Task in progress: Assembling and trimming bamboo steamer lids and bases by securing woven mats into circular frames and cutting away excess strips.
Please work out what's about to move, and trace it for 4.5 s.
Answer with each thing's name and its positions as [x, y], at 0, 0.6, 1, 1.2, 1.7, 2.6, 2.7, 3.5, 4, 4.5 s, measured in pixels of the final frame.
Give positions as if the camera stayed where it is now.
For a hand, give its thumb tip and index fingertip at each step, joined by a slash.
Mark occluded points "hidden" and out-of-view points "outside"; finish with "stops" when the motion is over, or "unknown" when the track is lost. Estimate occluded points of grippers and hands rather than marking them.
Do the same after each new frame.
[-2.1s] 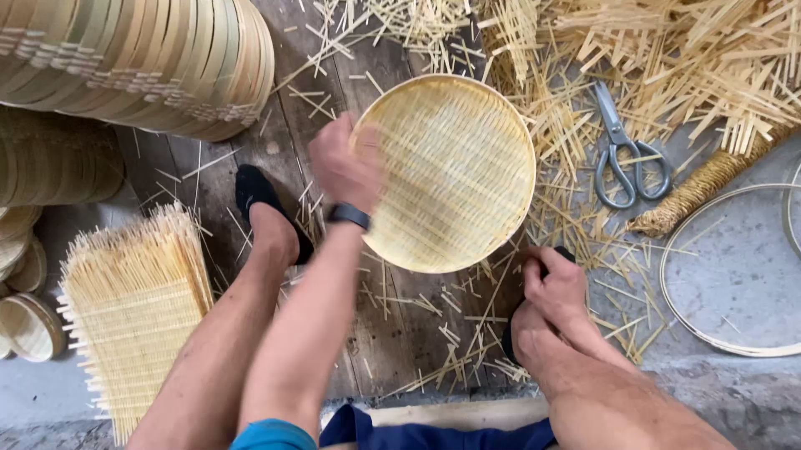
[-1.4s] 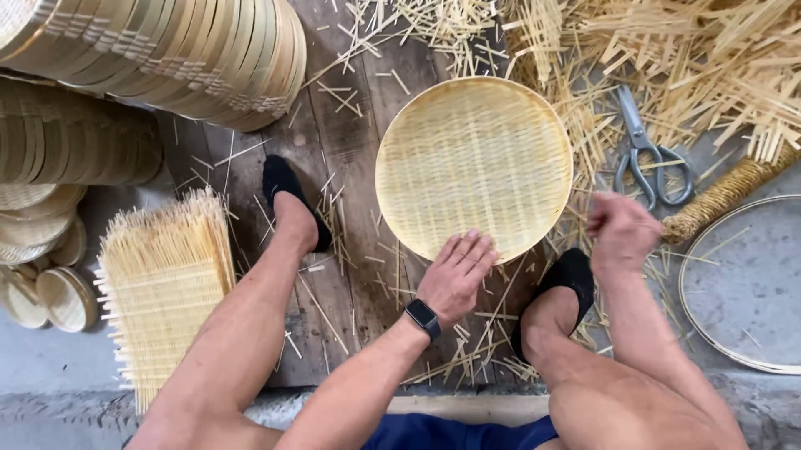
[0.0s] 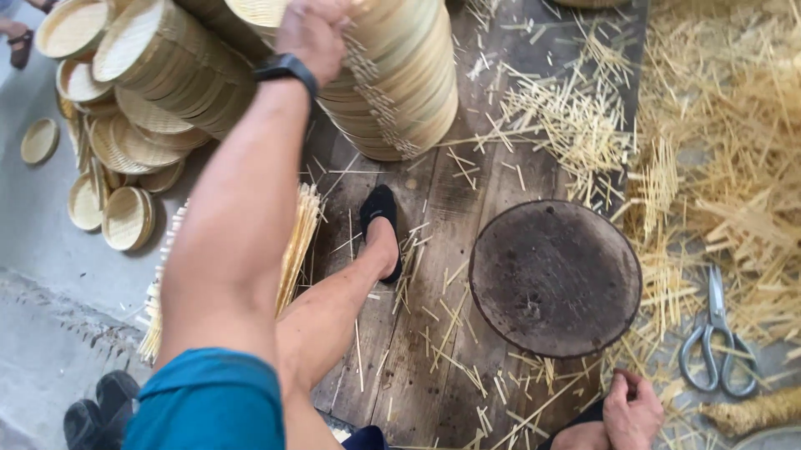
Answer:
woven bamboo mat: [262, 233] [262, 233] [262, 233] [209, 278] [162, 278] [550, 252] [562, 249] [556, 254] [547, 263] [547, 263]
thin bamboo hoop: [791, 445] [791, 445] [791, 445] [791, 445] [791, 445] [791, 445] [791, 445] outside outside outside
left hand: [343, 17]/[346, 18] [322, 29]/[329, 26] [320, 254]/[278, 219] [288, 300]/[263, 288] [187, 273]/[188, 278] [486, 279]/[489, 258] [458, 227]/[430, 199] [451, 241]/[433, 222] [434, 206]/[393, 187] [599, 196]/[625, 206]
right hand: [619, 374]/[619, 372] [628, 360]/[628, 360] [645, 319]/[632, 319] [591, 328]/[580, 339] [575, 368]/[563, 365] [617, 295]/[614, 286] [624, 294]/[622, 285] outside outside [762, 363]/[731, 344]

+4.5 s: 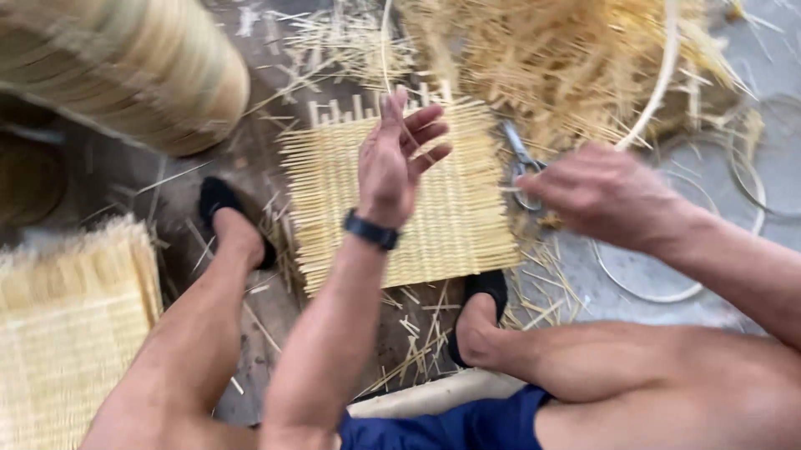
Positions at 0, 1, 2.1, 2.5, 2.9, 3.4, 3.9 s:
woven bamboo mat: [400, 194] [400, 194] [400, 194] [400, 194] [400, 194] [400, 194] [385, 201]
thin bamboo hoop: [531, 63] [358, 158] [376, 188] [386, 188] [389, 191] [390, 193] [381, 207]
left hand: [387, 107]/[415, 107] [309, 141]/[334, 160] [304, 201]/[301, 202] [308, 208]/[308, 209] [315, 211]/[313, 211] [319, 211]/[319, 213] [309, 209]/[308, 211]
right hand: [551, 179]/[530, 177] [472, 81]/[472, 77] [456, 177]/[462, 171] [462, 184]/[464, 179] [463, 183]/[469, 177] [465, 184]/[468, 180] [440, 206]/[449, 188]

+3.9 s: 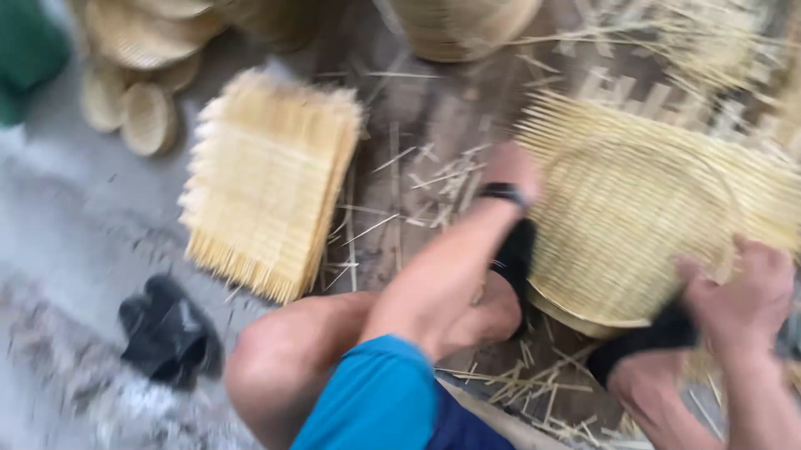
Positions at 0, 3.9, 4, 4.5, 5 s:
woven bamboo mat: [638, 225] [636, 268] [634, 261] [740, 205] [750, 280]
thin bamboo hoop: [632, 233] [640, 251] [636, 246] [726, 235] [669, 266]
left hand: [528, 168]/[524, 167] [557, 192]/[546, 189] [559, 192]/[544, 191] [535, 137]/[560, 145] [610, 198]/[582, 179]
right hand: [687, 265]/[722, 253] outside [767, 324]/[776, 316] [761, 289]/[759, 296] outside

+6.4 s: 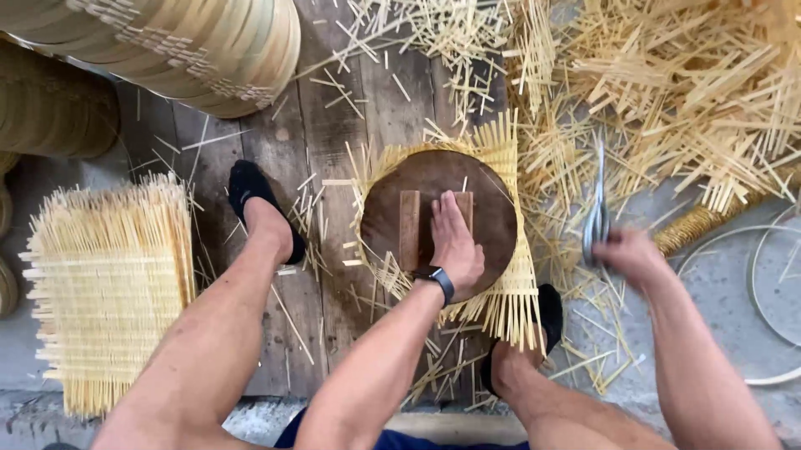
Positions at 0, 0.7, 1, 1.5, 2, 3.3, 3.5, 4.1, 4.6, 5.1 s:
thin bamboo hoop: [438, 225] [439, 218] [444, 229] [446, 237] [451, 234] [457, 238] stops
dark round wooden mold: [438, 225] [439, 218] [444, 229] [446, 237] [451, 234] [457, 238] stops
large metal scissors: [598, 215] [569, 224] [546, 213] [558, 214] [558, 208] [551, 202] [569, 220] [559, 217] [551, 208] [539, 197]
left hand: [478, 249]/[445, 195] [465, 256]/[451, 194] [466, 266]/[460, 199] [454, 269]/[469, 213] [450, 275]/[480, 237] [496, 246]/[437, 206] [501, 247]/[441, 204] [493, 265]/[446, 205] [486, 274]/[462, 203] [477, 283]/[475, 214]
right hand: [588, 252]/[591, 250] [576, 241]/[593, 237] [561, 228]/[572, 215] [548, 231]/[579, 230] [569, 215]/[589, 215] [570, 220]/[588, 218] [584, 246]/[600, 220] [566, 233]/[583, 226] [555, 217]/[583, 214] [564, 197]/[570, 198]

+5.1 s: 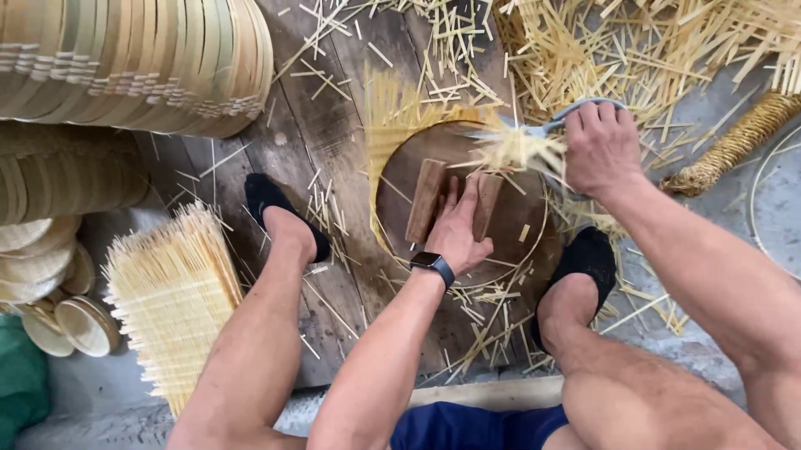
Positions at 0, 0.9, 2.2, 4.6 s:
thin bamboo hoop: [462, 204] [456, 197] [455, 217] [483, 200]
dark round wooden mold: [462, 204] [456, 197] [455, 217] [483, 200]
large metal scissors: [546, 134] [534, 123] [526, 150] hidden
left hand: [491, 243]/[474, 171] [457, 240]/[481, 200] [487, 191]/[409, 186] [483, 139]/[473, 127]
right hand: [580, 125]/[587, 124] [551, 138]/[579, 111] [540, 162]/[565, 125] unknown

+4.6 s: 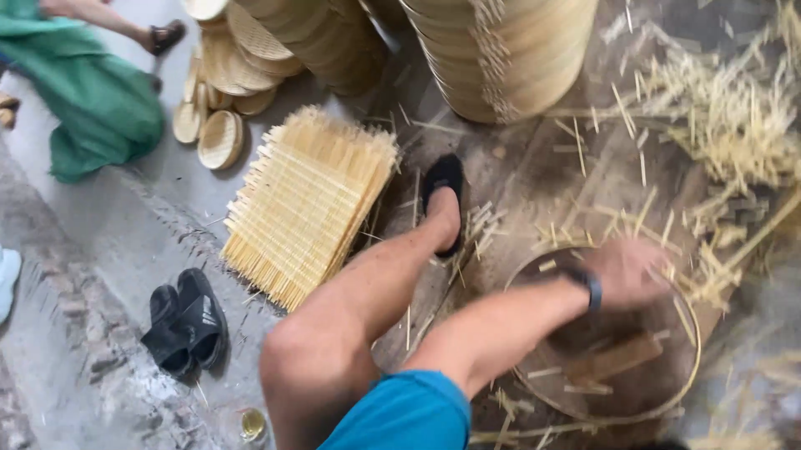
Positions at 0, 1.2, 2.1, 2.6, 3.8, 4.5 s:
woven bamboo mat: hidden hidden hidden hidden [643, 247] [631, 293]
thin bamboo hoop: [603, 335] [592, 331] [648, 308] [661, 316] [633, 245] [624, 292]
dark round wooden mold: [603, 335] [592, 331] [648, 308] [661, 316] outside hidden
left hand: [657, 298]/[654, 282] [561, 263]/[554, 252] [561, 355]/[555, 353] [560, 288]/[543, 276] [596, 193]/[583, 191] [606, 200]/[596, 200]

